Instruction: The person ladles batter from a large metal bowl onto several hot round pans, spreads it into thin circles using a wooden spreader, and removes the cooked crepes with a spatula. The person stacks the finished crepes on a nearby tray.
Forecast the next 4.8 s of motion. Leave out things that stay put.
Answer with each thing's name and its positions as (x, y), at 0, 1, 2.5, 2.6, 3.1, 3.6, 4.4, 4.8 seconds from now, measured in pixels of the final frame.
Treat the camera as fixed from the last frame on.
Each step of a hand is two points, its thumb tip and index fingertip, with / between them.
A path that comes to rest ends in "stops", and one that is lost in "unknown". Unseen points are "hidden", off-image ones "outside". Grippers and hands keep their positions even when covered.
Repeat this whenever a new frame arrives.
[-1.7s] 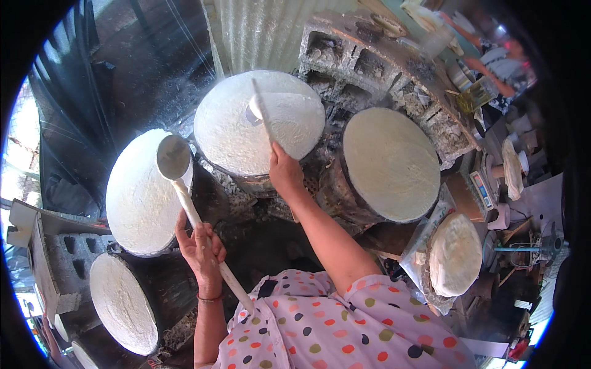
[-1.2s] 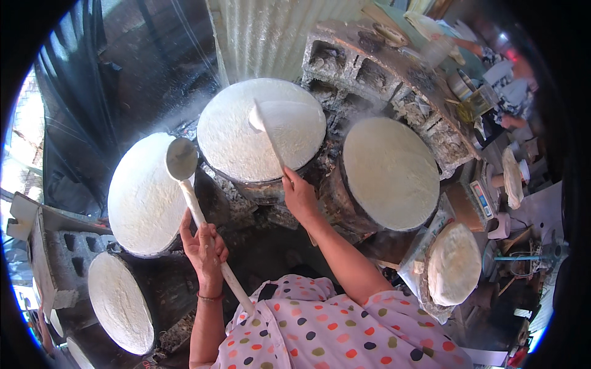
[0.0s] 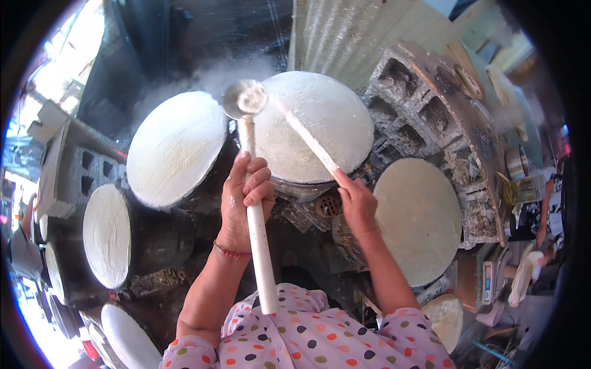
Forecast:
metal ladle with long white handle: (252, 189) outside outside outside outside outside (135, 336) (125, 362)
long flat wooden spreader: (325, 159) (136, 326) outside outside outside (146, 338) (147, 308) (150, 312)
left hand: (245, 155)/(248, 165) outside outside outside outside outside (138, 335)/(123, 329) (121, 356)/(109, 358)
right hand: (346, 188)/(348, 170) (158, 338)/(157, 333) outside outside outside (160, 329)/(149, 332) (164, 311)/(154, 304) (156, 317)/(151, 308)

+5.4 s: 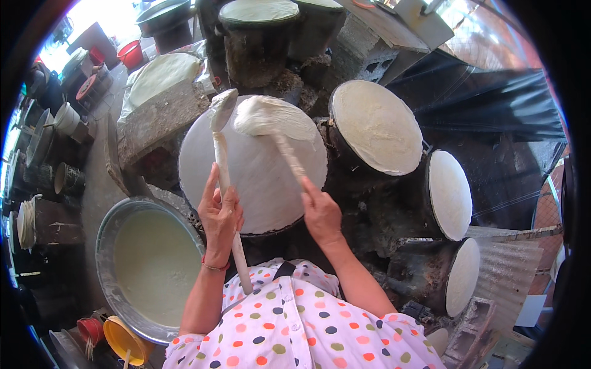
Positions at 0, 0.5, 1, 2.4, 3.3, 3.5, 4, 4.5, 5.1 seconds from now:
metal ladle with long white handle: (226, 191) (208, 198) (197, 207) (211, 278) (228, 282) (232, 286) (223, 276) (181, 314) (187, 315)
long flat wooden spreader: (298, 172) (265, 178) (257, 176) (259, 179) (266, 185) (251, 175) (290, 211) (211, 241) (261, 259)
left hand: (233, 189)/(218, 166) (212, 197)/(196, 177) (199, 205)/(184, 187) (204, 266)/(196, 256) (218, 271)/(207, 263) (222, 276)/(211, 267) (215, 264)/(206, 253) (174, 304)/(170, 291) (180, 305)/(178, 290)
right hand: (302, 196)/(303, 179) (279, 196)/(277, 181) (271, 192)/(268, 177) (287, 177)/(275, 169) (296, 178)/(284, 172) (278, 179)/(267, 172) (326, 222)/(316, 210) (212, 242)/(210, 232) (263, 264)/(259, 263)

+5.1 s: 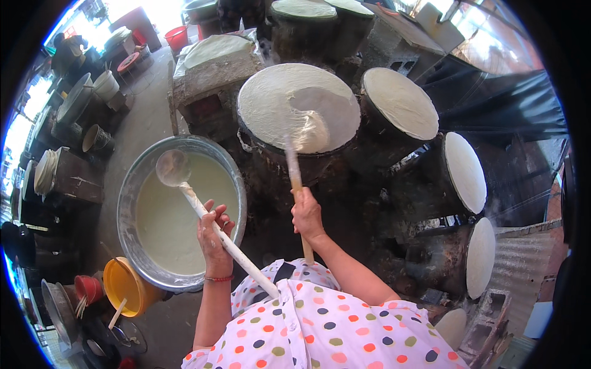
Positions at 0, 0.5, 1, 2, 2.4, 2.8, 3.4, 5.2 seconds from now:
metal ladle with long white handle: (214, 229) (229, 222) (247, 216) (264, 207) (268, 206) (276, 180) (263, 173) (286, 149)
long flat wooden spreader: (297, 189) (337, 176) (345, 173) (350, 152) (345, 94) (332, 127) (338, 135) (353, 129)
left hand: (212, 211)/(212, 202) (226, 206)/(223, 196) (245, 199)/(241, 190) (263, 190)/(256, 182) (267, 189)/(258, 183) (276, 161)/(268, 155) (263, 155)/(259, 148) (276, 117)/(280, 127)
right hand: (300, 192)/(295, 195) (338, 186)/(330, 189) (355, 185)/(352, 187) (372, 166)/(372, 164) (358, 109)/(355, 107) (346, 148)/(344, 137) (346, 157)/(346, 148) (362, 150)/(360, 135)

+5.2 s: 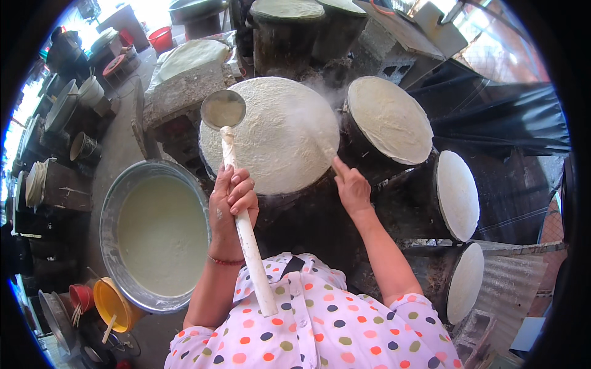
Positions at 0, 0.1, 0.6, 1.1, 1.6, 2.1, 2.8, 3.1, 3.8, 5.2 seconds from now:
metal ladle with long white handle: (238, 203) (233, 204) (221, 193) (250, 168) (291, 155) (306, 138) (349, 135) (360, 137) (404, 240) (214, 254)
long flat wooden spreader: (330, 155) (317, 160) (235, 207) (418, 152) (428, 114) (445, 86) (482, 300) outside outside (273, 203)
round cooked crepe: (390, 120) (390, 120) (390, 120) (390, 120) (372, 128) (396, 115) (420, 300) outside outside hidden
left hand: (227, 164)/(231, 178) (219, 168)/(224, 180) (212, 159)/(216, 167) (246, 139)/(250, 152) (280, 131)/(286, 142) (297, 112)/(303, 122) (366, 118)/(359, 126) (393, 120)/(377, 123) (456, 225)/(439, 228) (199, 235)/(206, 227)
right hand: (339, 179)/(337, 162) (313, 172)/(315, 156) (259, 223)/(255, 204) (408, 180)/(405, 176) (429, 134)/(428, 132) (441, 112)/(440, 117) (427, 333)/(420, 337) outside outside (293, 224)/(287, 209)

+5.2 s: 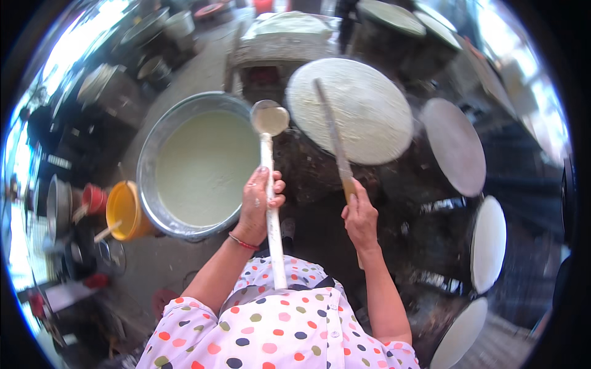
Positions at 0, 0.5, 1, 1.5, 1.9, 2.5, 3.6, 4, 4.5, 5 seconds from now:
metal ladle with long white handle: (271, 194) (219, 227) (233, 217) (138, 166) (170, 184) (406, 126) (452, 146) (457, 133) (451, 144) (444, 137)
long flat wooden spreader: (344, 171) (272, 187) (277, 186) (212, 125) (239, 126) (424, 183) (457, 200) (457, 178) (461, 182) (473, 185)
left hand: (266, 169)/(273, 167) (214, 212)/(210, 207) (226, 204)/(229, 205) (122, 151)/(133, 152) (157, 160)/(162, 161) (410, 111)/(414, 114) (458, 147)/(467, 138) (463, 135)/(465, 121) (456, 143)/(454, 131) (449, 135)/(444, 122)
right hand: (354, 196)/(352, 182) (282, 185)/(276, 186) (282, 183)/(278, 188) (231, 133)/(223, 129) (257, 136)/(245, 125) (420, 220)/(431, 209) (453, 210)/(455, 208) (455, 182)/(456, 179) (460, 186)/(463, 184) (469, 190)/(471, 187)

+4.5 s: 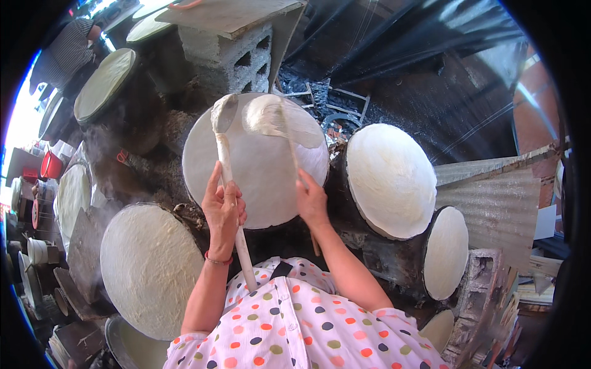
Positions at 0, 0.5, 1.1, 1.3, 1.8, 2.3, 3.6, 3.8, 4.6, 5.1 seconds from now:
metal ladle with long white handle: (230, 192) (215, 199) (205, 211) (202, 220) (208, 244) (223, 261) (239, 268) (239, 270) (183, 315) (197, 319)
long flat wooden spreader: (297, 173) (315, 154) (282, 150) (275, 166) (277, 146) (266, 126) (253, 165) (285, 183) (221, 237) (276, 252)
left hand: (232, 185)/(219, 164) (215, 191)/(201, 174) (205, 204)/(192, 191) (202, 213)/(189, 200) (207, 238)/(190, 230) (223, 255)/(201, 250) (240, 262)/(217, 258) (241, 262)/(217, 258) (187, 316)/(167, 303) (197, 320)/(178, 303)
right hand: (299, 181)/(302, 168) (315, 168)/(315, 157) (293, 158)/(291, 151) (294, 173)/(290, 160) (290, 157)/(285, 146) (284, 140)/(276, 132) (283, 168)/(272, 163) (322, 183)/(311, 175) (222, 244)/(220, 241) (273, 262)/(265, 262)

